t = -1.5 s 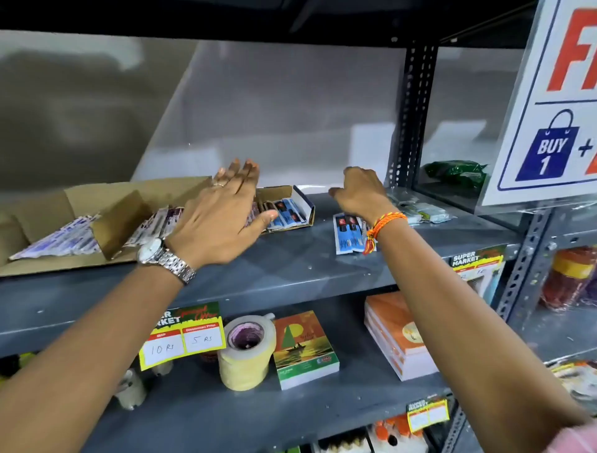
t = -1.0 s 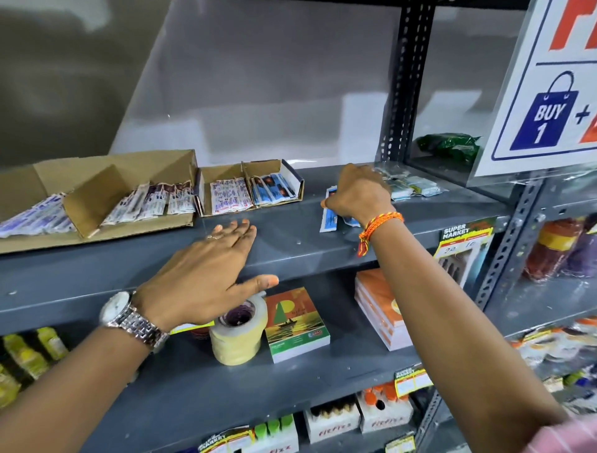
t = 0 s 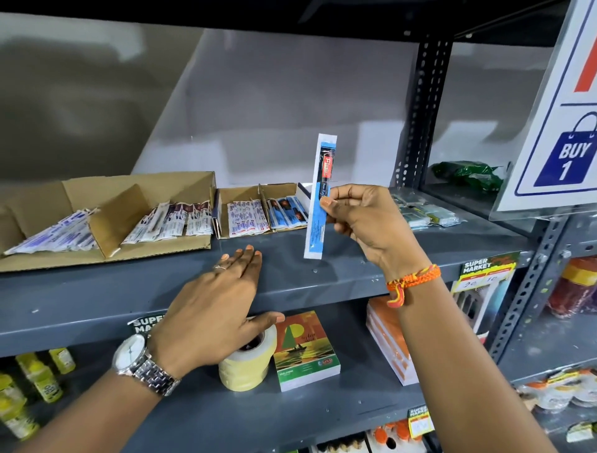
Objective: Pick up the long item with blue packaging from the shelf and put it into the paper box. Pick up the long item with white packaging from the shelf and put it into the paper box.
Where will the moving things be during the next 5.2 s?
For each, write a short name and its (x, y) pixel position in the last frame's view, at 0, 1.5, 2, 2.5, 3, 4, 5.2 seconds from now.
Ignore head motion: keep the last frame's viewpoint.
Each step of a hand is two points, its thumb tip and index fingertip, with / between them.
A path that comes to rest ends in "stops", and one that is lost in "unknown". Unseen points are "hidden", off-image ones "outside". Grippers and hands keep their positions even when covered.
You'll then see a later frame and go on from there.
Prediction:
long blue pen packet: (320, 197) (288, 211) hidden hidden hidden hidden hidden
long blue pen packet: (368, 244) (368, 244) (368, 244) (347, 229) (306, 205) (281, 206) hidden
left hand: (284, 314)/(262, 240) (285, 306)/(238, 268) (286, 305)/(240, 265) (287, 306)/(240, 265) (287, 308)/(240, 267) (290, 303)/(245, 260) (287, 305)/(242, 266)
right hand: (322, 203)/(324, 202) (287, 193)/(289, 193) (354, 222)/(361, 214) (353, 223)/(361, 219) (313, 209)/(313, 203) (289, 201)/(290, 192) (364, 224)/(381, 216)

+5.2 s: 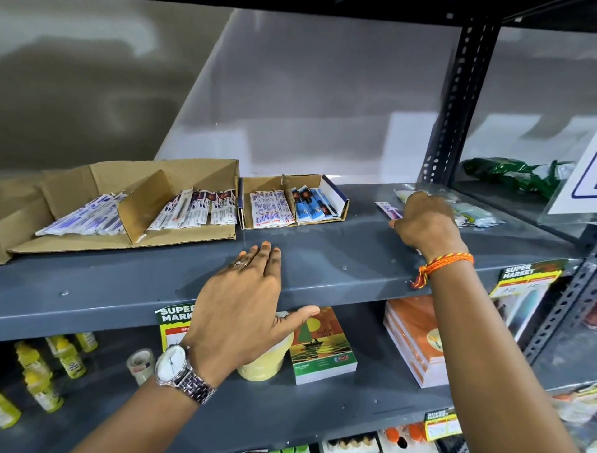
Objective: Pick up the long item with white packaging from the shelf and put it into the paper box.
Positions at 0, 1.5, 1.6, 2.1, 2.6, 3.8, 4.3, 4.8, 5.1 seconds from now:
long white pen packet with blue and red stripes: (393, 214) (344, 194) (337, 195) (263, 190) (199, 203) hidden hidden hidden hidden
long white pen packet with purple lettering: hidden hidden hidden (387, 229) (387, 229) (387, 229) (372, 222) (347, 200) (306, 198)
left hand: (316, 303)/(268, 259) (317, 305)/(268, 261) (316, 302)/(267, 256) (212, 292)/(179, 250) (186, 300)/(151, 269) (238, 282)/(212, 259) (260, 280)/(236, 260) (257, 286)/(229, 263) (249, 287)/(214, 264)
right hand: (394, 222)/(413, 214) (335, 193)/(340, 185) (326, 194)/(332, 186) (262, 188)/(267, 174) (210, 187)/(205, 181) (370, 203)/(381, 197) (392, 215)/(395, 214) (348, 190)/(346, 186) (311, 191)/(309, 181)

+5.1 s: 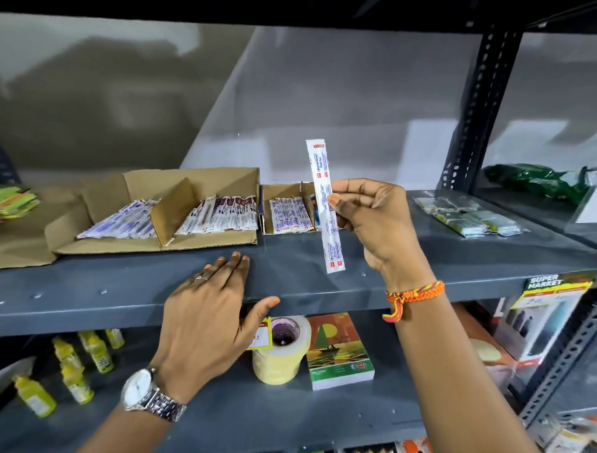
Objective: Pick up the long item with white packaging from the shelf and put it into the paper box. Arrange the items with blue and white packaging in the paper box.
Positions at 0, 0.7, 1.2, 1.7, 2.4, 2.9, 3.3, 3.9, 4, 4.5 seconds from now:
long white pen packet with purple lettering: (326, 205) (278, 203) (269, 215) hidden hidden hidden hidden hidden hidden hidden
thin translucent plastic wrapper: hidden hidden hidden hidden hidden (346, 188) (336, 187) (333, 175) (340, 163) (368, 175)
left hand: (270, 291)/(236, 268) (268, 290)/(235, 270) (268, 292)/(235, 270) (268, 290)/(235, 270) (271, 292)/(246, 267) (272, 291)/(251, 265) stops
right hand: (330, 198)/(329, 189) (284, 199)/(286, 187) (279, 205)/(276, 195) (300, 173)/(302, 168) (357, 216)/(350, 209) (358, 211)/(353, 210) (359, 189)/(364, 192) (374, 150)/(374, 154) (372, 140)/(377, 150) (367, 161)/(357, 152)

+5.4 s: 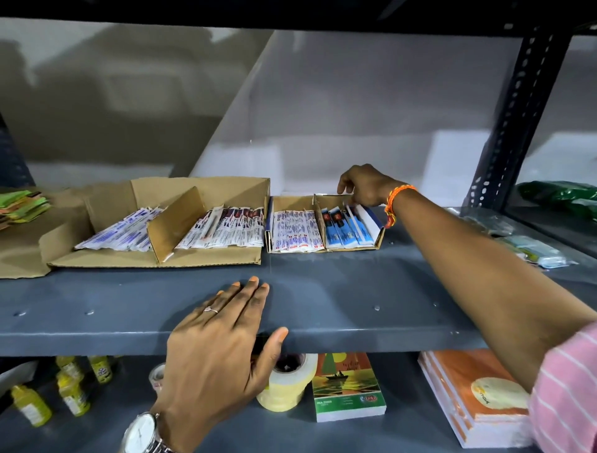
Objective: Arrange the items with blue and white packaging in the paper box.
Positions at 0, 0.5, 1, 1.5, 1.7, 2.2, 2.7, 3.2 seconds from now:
left hand: (274, 322)/(254, 289) (277, 321)/(256, 290) (235, 312)/(211, 280) (177, 319)/(160, 290) stops
right hand: (352, 203)/(342, 194) (356, 220)/(351, 214) (285, 184)/(281, 180) (214, 224)/(215, 224) (207, 227)/(213, 222) (206, 235)/(208, 231) (205, 229)/(203, 217) (213, 222)/(214, 227)

